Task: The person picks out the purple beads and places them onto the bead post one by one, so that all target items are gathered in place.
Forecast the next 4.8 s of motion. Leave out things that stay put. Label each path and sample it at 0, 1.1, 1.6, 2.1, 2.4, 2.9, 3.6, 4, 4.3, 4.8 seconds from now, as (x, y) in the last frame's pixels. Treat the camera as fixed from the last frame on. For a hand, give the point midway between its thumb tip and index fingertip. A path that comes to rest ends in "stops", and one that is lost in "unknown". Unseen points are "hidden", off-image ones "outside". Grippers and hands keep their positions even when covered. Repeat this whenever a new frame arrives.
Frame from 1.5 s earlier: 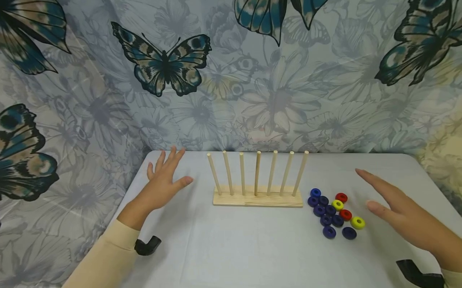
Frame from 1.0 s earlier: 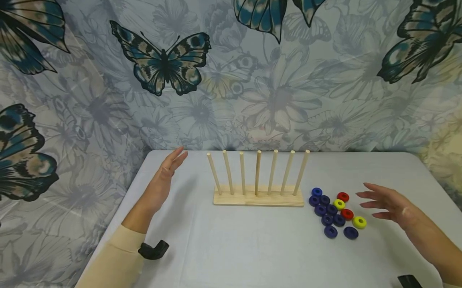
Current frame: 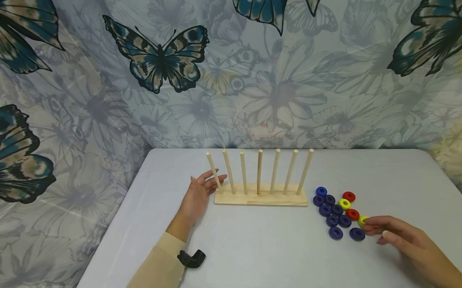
purple ring bead: (357, 234) (355, 232) (353, 231) (351, 231) (351, 229) (341, 227) (324, 209) (316, 201) (310, 197) (297, 195)
left hand: (213, 171) (227, 184) stops
right hand: (378, 225) (360, 235) (360, 233) (358, 233) (358, 233) (346, 230) (329, 213) (319, 204) (312, 199) (301, 198)

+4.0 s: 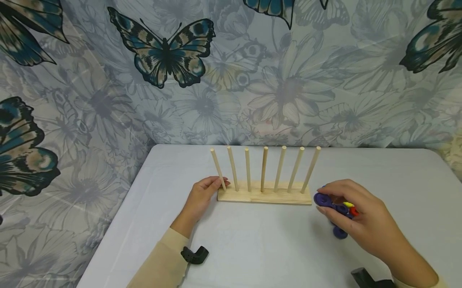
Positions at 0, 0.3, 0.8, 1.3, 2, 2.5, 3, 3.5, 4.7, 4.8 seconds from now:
purple ring bead: (323, 200) (317, 196) (304, 193) (292, 192) (275, 187) (260, 180) (255, 165) (253, 150) (248, 147) (248, 147)
right hand: (325, 203) (319, 198) (308, 196) (296, 195) (278, 192) (262, 185) (257, 168) (255, 153) (250, 149) (250, 150)

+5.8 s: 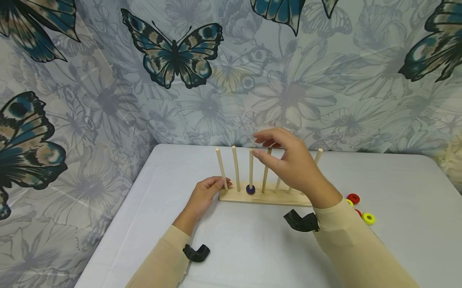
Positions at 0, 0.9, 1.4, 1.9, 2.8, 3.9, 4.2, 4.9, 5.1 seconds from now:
right hand: (261, 146) (286, 148) (315, 150) (337, 158) (365, 188) (368, 217) (359, 221) (355, 228) (355, 229)

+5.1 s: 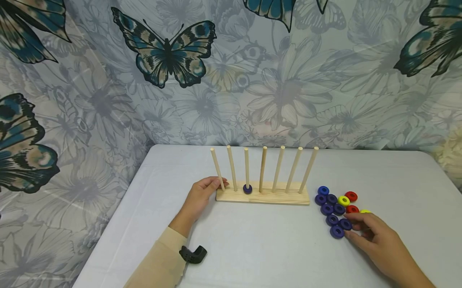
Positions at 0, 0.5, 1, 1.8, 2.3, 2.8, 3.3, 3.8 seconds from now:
purple ring bead: (345, 224) (345, 225) (346, 224) (349, 222) (351, 218) (349, 216) (342, 211) (331, 200)
right hand: (352, 227) (352, 228) (353, 227) (355, 224) (356, 221) (355, 219) (347, 215) (334, 199)

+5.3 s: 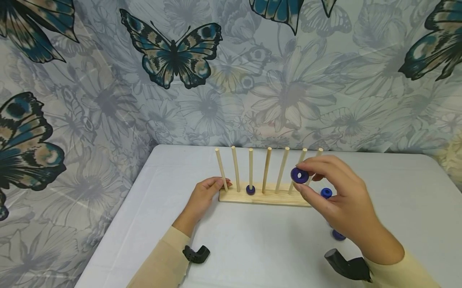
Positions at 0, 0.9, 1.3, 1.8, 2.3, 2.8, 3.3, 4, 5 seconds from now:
purple ring bead: (300, 175) (273, 157) (261, 153) (253, 149) stops
right hand: (304, 176) (276, 159) (265, 156) (258, 150) stops

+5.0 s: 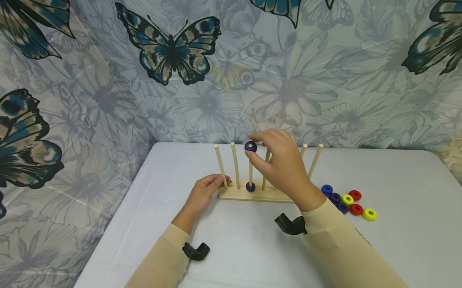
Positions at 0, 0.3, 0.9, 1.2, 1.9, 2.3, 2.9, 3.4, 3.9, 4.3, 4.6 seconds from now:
purple ring bead: (250, 146) (251, 184) stops
right hand: (255, 146) (253, 147) (256, 148) (265, 146) (311, 139) (318, 147) (330, 161) (349, 176) (362, 195) (363, 211) (360, 219)

